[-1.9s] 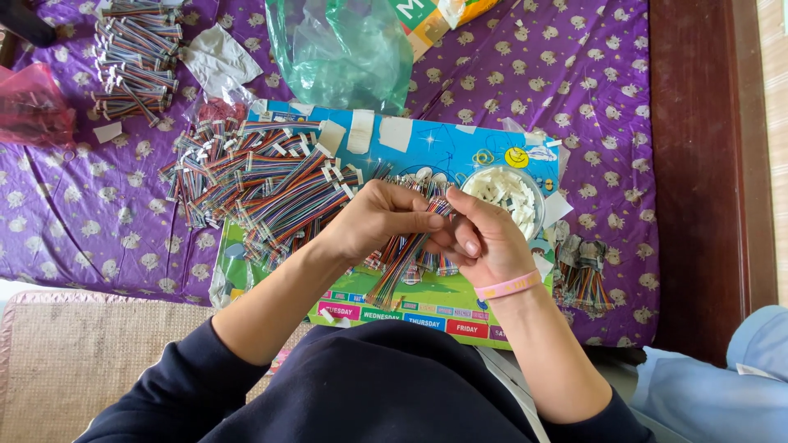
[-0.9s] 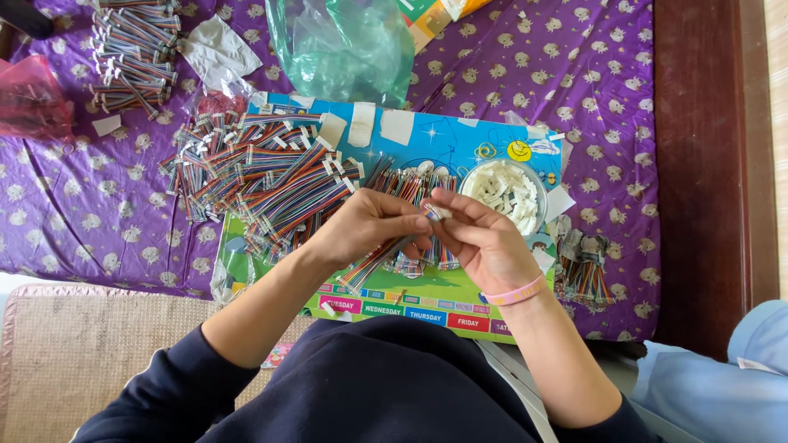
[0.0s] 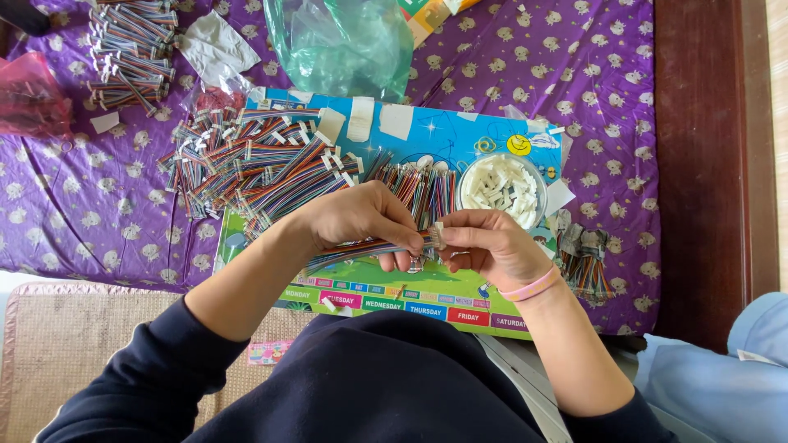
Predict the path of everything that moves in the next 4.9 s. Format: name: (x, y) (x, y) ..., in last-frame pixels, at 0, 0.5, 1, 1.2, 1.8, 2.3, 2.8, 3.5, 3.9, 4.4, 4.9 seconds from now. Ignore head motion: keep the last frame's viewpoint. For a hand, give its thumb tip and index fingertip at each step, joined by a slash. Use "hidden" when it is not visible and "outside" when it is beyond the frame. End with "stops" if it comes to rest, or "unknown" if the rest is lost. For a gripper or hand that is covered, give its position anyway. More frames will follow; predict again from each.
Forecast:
multicolored ribbon cable: (372, 247) (369, 244) (371, 244) (367, 247) (369, 247) (378, 228) (378, 226) (307, 207) hidden hidden hidden
handful of white plastic connectors: hidden hidden hidden hidden hidden hidden hidden hidden (492, 188) (522, 192) (508, 196)
left hand: (421, 250)/(424, 252) (421, 247)/(425, 249) (424, 247)/(428, 249) (423, 247)/(425, 252) (419, 244)/(420, 260) (429, 230)/(425, 247) (424, 225)/(406, 242) (320, 178)/(317, 165) (432, 244)/(439, 242) (446, 263)/(459, 247) (409, 189)/(420, 176)
right hand: (446, 233)/(435, 229) (447, 235)/(434, 226) (443, 234)/(436, 226) (438, 235)/(434, 226) (434, 239)/(431, 233) (443, 223)/(444, 214) (441, 220)/(441, 212) (458, 196)/(491, 165) (465, 193)/(474, 182) (536, 166)/(520, 170) (517, 173)/(509, 167)

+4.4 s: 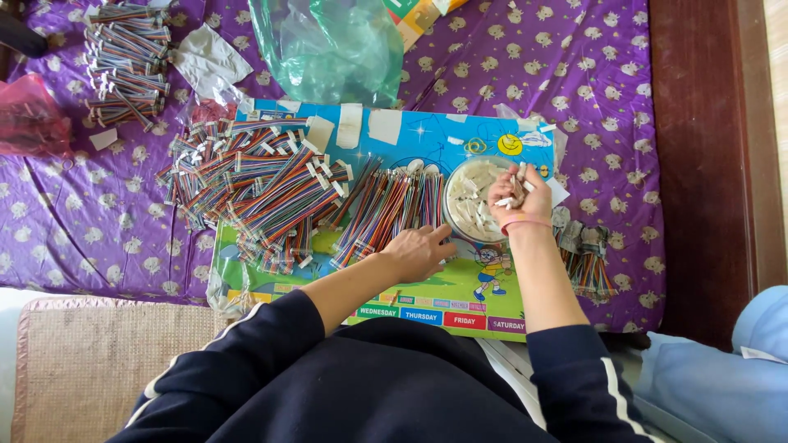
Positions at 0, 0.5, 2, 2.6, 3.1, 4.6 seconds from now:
multicolored ribbon cable: hidden (401, 197) (418, 175) (405, 234) (398, 250) (391, 242)
left hand: (440, 266)/(453, 249) (397, 193)/(408, 180) (431, 191)/(438, 204) (439, 178)/(442, 191) (435, 221)/(433, 227) (429, 218)/(428, 224)
right hand: (527, 164)/(512, 169) (508, 172)/(500, 166) (422, 238)/(430, 257) (451, 204)/(442, 229) (440, 190)/(448, 227) (444, 191)/(435, 224)

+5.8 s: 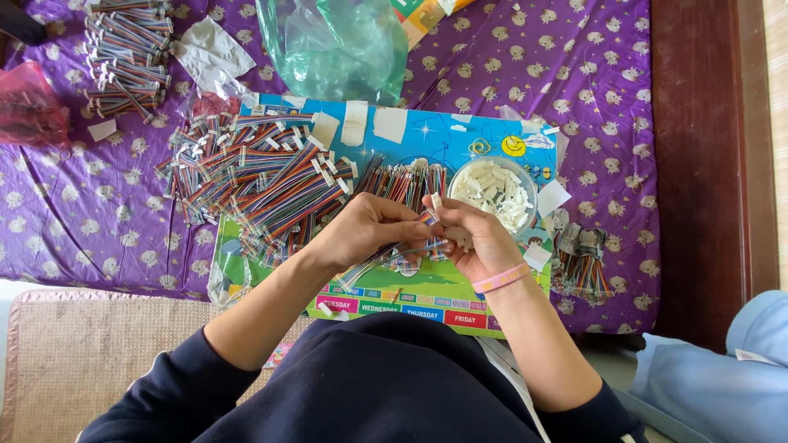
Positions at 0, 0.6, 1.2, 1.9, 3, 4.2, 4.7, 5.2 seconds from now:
multicolored ribbon cable: (387, 250) (389, 245) (401, 193) (390, 199) (353, 239) stops
left hand: (427, 231)/(430, 235) (422, 209)/(425, 213) (408, 172)/(415, 176) (394, 145)/(402, 146) (387, 204)/(391, 210) (378, 195)/(386, 202) (373, 203)/(384, 211) (375, 204)/(387, 208)
right hand: (440, 211)/(432, 201) (427, 201)/(426, 206) (404, 249)/(403, 256) (407, 247)/(405, 253) (383, 180)/(378, 186) (391, 172)/(397, 191) (391, 173)/(394, 183) (386, 177)/(390, 187)

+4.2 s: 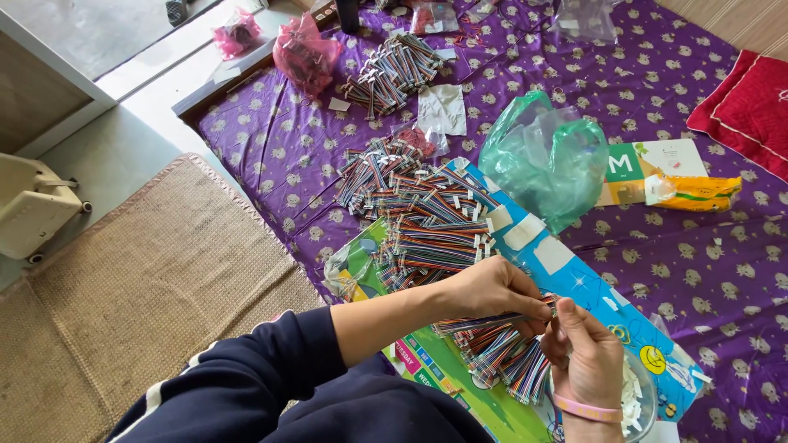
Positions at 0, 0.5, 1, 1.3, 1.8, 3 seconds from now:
multicolored ribbon cable: (492, 319) (489, 321) (486, 321) (469, 299) (489, 301) (502, 314)
handful of white plastic connectors: hidden hidden hidden (534, 321) (566, 320) (621, 383)
left hand: (550, 312)/(546, 320) (544, 315)/(542, 326) (541, 316)/(542, 324) (516, 291)/(518, 293) (536, 295)/(537, 297) (539, 300)/(527, 278)
right hand: (562, 301)/(556, 318) (557, 300)/(552, 308) (551, 300)/(545, 308) (532, 294)/(515, 274) (569, 297)/(549, 285) (673, 381)/(642, 370)

